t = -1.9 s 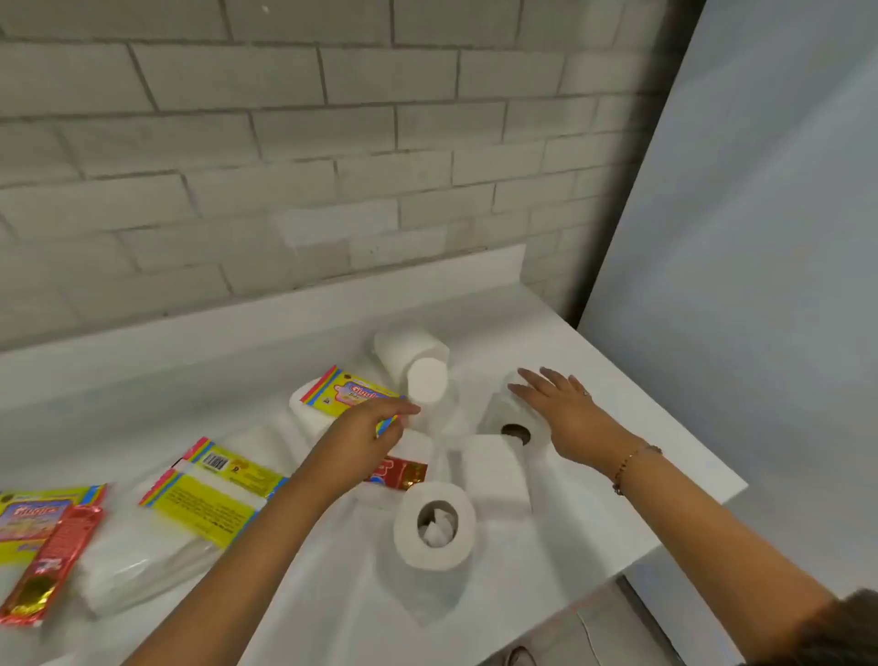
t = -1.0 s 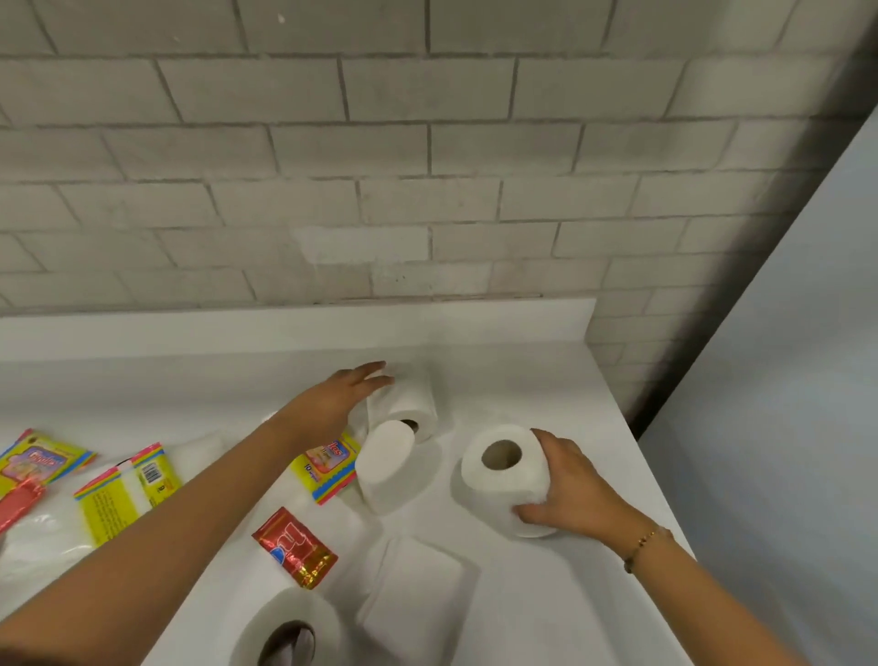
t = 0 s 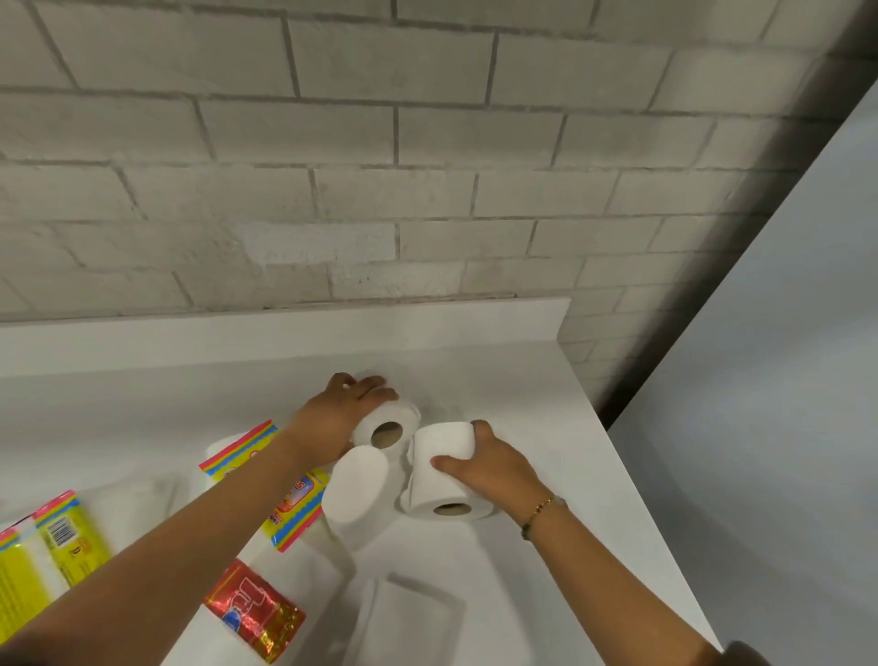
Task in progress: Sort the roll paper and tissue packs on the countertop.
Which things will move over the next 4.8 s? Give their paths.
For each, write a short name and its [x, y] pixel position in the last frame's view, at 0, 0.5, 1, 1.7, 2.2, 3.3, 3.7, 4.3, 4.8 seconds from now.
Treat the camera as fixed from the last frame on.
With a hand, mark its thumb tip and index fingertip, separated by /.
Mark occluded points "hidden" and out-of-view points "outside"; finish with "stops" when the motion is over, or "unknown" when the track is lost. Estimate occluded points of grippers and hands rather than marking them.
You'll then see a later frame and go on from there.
white toilet paper roll: [446, 471] [530, 371] stops
white toilet paper roll: [387, 426] [386, 417] [431, 365] [439, 375] stops
yellow wipes pack: [44, 563] [44, 563] [44, 563] [44, 563] [44, 563] [44, 535] [240, 515] [296, 503] outside
yellow wipes pack: [274, 488] [274, 488] [274, 488] [274, 488] [274, 488] [274, 488] [263, 482] [252, 467] outside
left hand: [372, 447]/[393, 394] [385, 447]/[381, 379] [452, 377]/[415, 340] [397, 389]/[400, 373] [68, 539]/[73, 524] outside [167, 514]/[224, 485] [171, 509]/[202, 489] outside
right hand: [434, 455]/[467, 426] [511, 388]/[550, 359] [512, 381]/[555, 355] [512, 382]/[516, 364] [283, 506]/[280, 502] [37, 580]/[49, 547] [246, 534]/[242, 522] [298, 499]/[319, 487] outside

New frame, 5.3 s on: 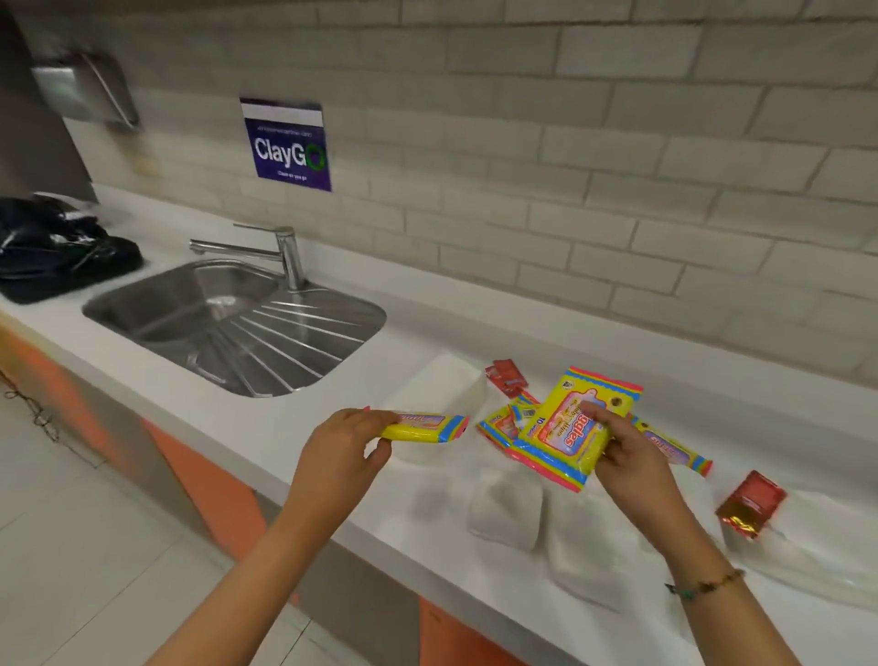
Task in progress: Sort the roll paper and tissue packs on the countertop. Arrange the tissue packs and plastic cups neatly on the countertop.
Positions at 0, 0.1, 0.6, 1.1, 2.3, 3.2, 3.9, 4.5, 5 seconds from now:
yellow wipes pack: [573, 427] [561, 409] [515, 361] [510, 361] [429, 329] stops
yellow wipes pack: [418, 427] [413, 410] [406, 333] [440, 340] hidden hidden hidden hidden hidden
large plastic-wrapped tissue pack: [439, 391] [439, 391] [439, 391] [439, 391] [439, 391] [447, 399] [448, 401] [439, 416] [571, 366]
large plastic-wrapped tissue pack: [590, 547] [590, 547] [590, 547] [590, 547] [590, 547] [590, 547] [572, 496] [586, 484] [762, 444]
left hand: [382, 448]/[397, 423] [377, 427]/[391, 404] [377, 331]/[392, 319] [406, 340]/[428, 329] [357, 316]/[368, 313] [444, 404]/[439, 371] [444, 416]/[446, 370] [436, 440]/[434, 383] [547, 380]/[566, 338]
right hand: [591, 462]/[573, 410] [577, 439]/[557, 384] [520, 370]/[525, 370] [504, 363]/[511, 352] [428, 337]/[429, 319] [492, 416]/[505, 406] [540, 491]/[585, 479] [568, 500]/[598, 468] [762, 487]/[794, 432]

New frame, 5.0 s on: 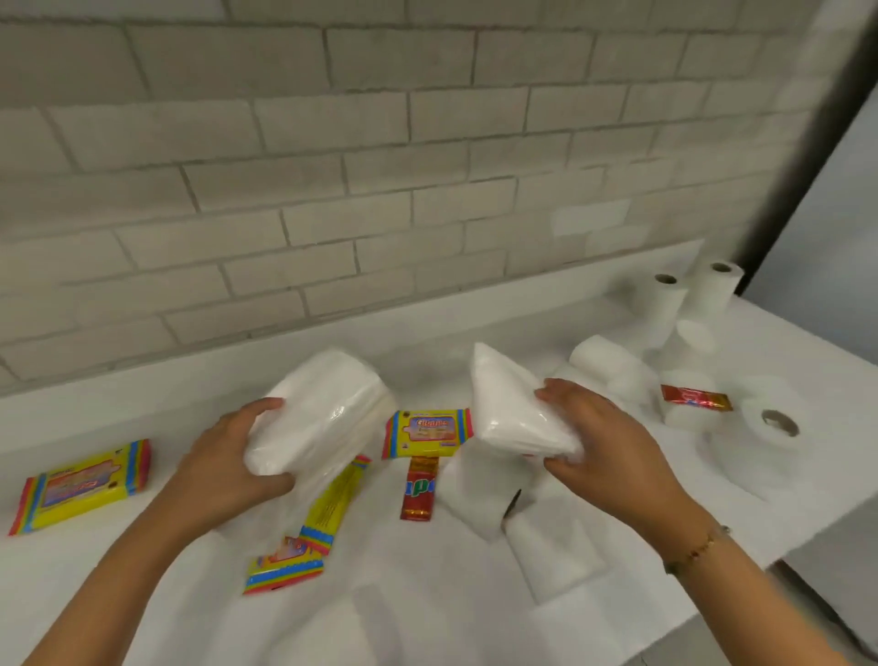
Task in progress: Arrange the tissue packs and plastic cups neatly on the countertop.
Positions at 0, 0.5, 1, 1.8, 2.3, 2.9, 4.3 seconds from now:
large plastic-wrapped tissue pack: [313, 437] [623, 388] [665, 307] [603, 314] [686, 299] stops
large plastic-wrapped tissue pack: [517, 408] [853, 417] outside [860, 343] [693, 260] [605, 306] [609, 306]
left hand: [294, 485]/[288, 403] [628, 410]/[609, 344] [684, 322]/[649, 278] [602, 335]/[594, 297] [648, 322]/[655, 300] [655, 381]/[666, 357] [737, 353]/[732, 340]
right hand: [543, 459]/[536, 391] outside/[876, 404] outside outside [723, 273]/[703, 245] [632, 335]/[592, 301] [806, 405]/[797, 386]

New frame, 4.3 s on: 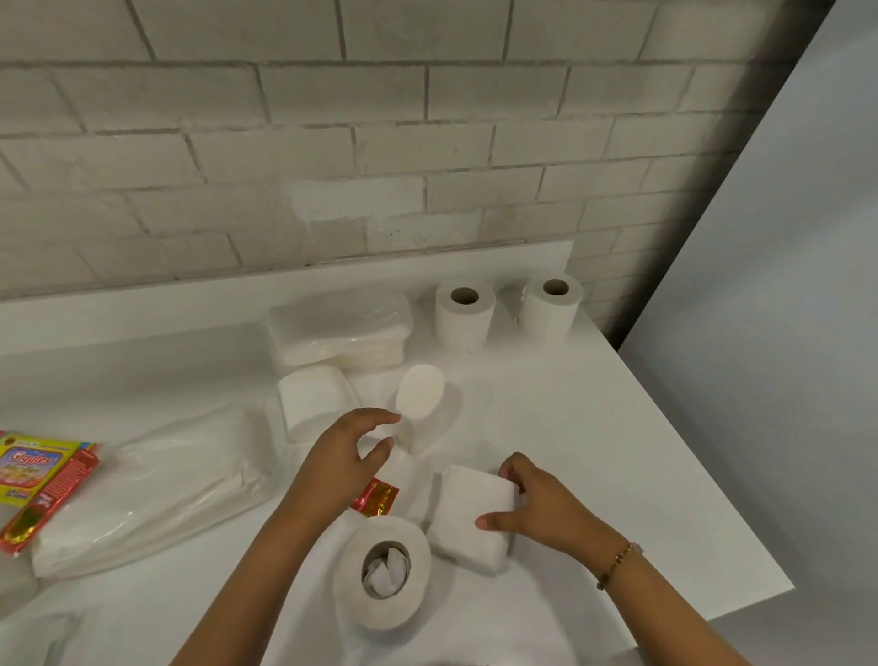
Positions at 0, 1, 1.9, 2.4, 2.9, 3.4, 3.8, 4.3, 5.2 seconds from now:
white toilet paper roll: outside outside outside outside outside outside outside outside [412, 262]
small white tissue pack: [420, 404] [269, 348] [130, 352] [124, 366] stops
small white tissue pack: [473, 516] [455, 392] [274, 445] [185, 360] [202, 342] [206, 349] stops
left hand: [393, 434]/[401, 412] [273, 359]/[245, 313] [132, 367]/[108, 335] outside outside outside outside outside [417, 270]/[374, 234]
right hand: [474, 523]/[499, 487] [466, 397]/[493, 378] [285, 451]/[306, 439] [170, 369]/[197, 342] [185, 359]/[201, 339] [120, 399]/[125, 396] [136, 510]/[121, 516] [164, 501]/[149, 505] [549, 455]/[546, 455]

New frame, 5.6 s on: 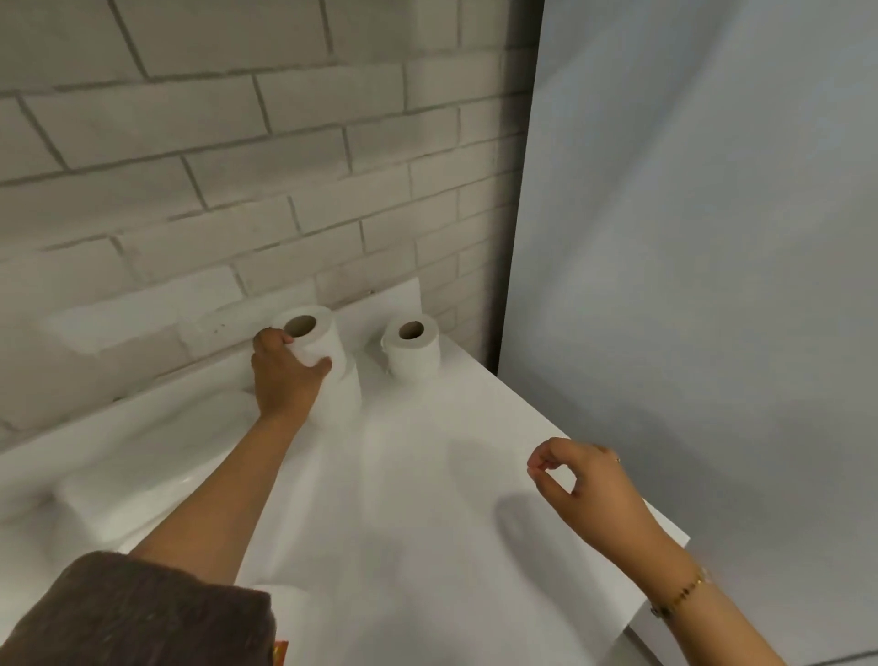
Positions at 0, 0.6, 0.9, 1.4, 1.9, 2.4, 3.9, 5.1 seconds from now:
toilet paper roll with stuffed core: outside outside outside outside [394, 585] [426, 451] [394, 325] [394, 325]
small white tissue pack: [262, 631] [262, 631] [262, 631] [262, 631] [260, 644] [257, 551] outside outside
left hand: [331, 362]/[292, 344] [222, 488]/[227, 473] outside/[116, 664] outside [263, 587]/[230, 568] [266, 528]/[227, 501] outside outside
right hand: [530, 474]/[527, 477] [414, 525]/[413, 530] outside/[303, 651] outside [367, 650]/[370, 505] [412, 472]/[422, 383] [89, 638]/[90, 607] outside

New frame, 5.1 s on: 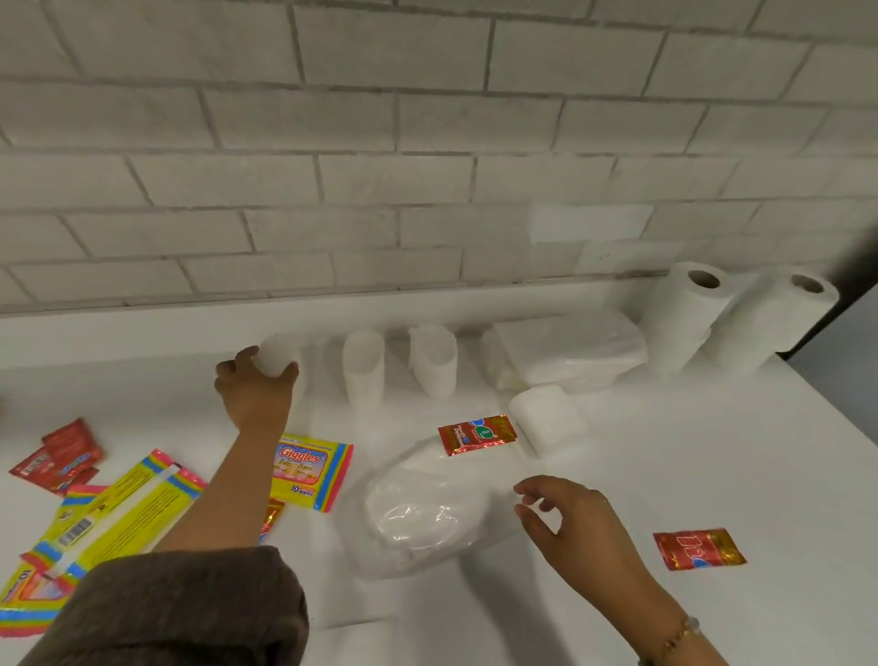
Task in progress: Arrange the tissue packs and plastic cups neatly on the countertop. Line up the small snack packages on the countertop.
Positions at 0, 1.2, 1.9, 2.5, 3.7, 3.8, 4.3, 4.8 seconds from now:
small white tissue pack: [549, 419] [536, 418] [591, 445] [635, 484] [433, 315] stops
red and gold snack packet: [477, 434] [477, 434] [477, 434] [484, 434] [167, 558] [162, 561] [128, 550] [19, 500]
left hand: [294, 366]/[255, 355] [313, 565]/[319, 542] [376, 505]/[388, 492] [465, 432]/[459, 414] [163, 572]/[151, 548] [159, 575]/[148, 552] [122, 567]/[115, 540] [35, 512]/[9, 481]
right hand: [510, 505]/[509, 485] [521, 437]/[547, 406] [585, 470]/[613, 424] [628, 518]/[676, 448] [432, 349]/[446, 298] [430, 350]/[451, 295] [392, 419]/[389, 392] [231, 521]/[225, 518]

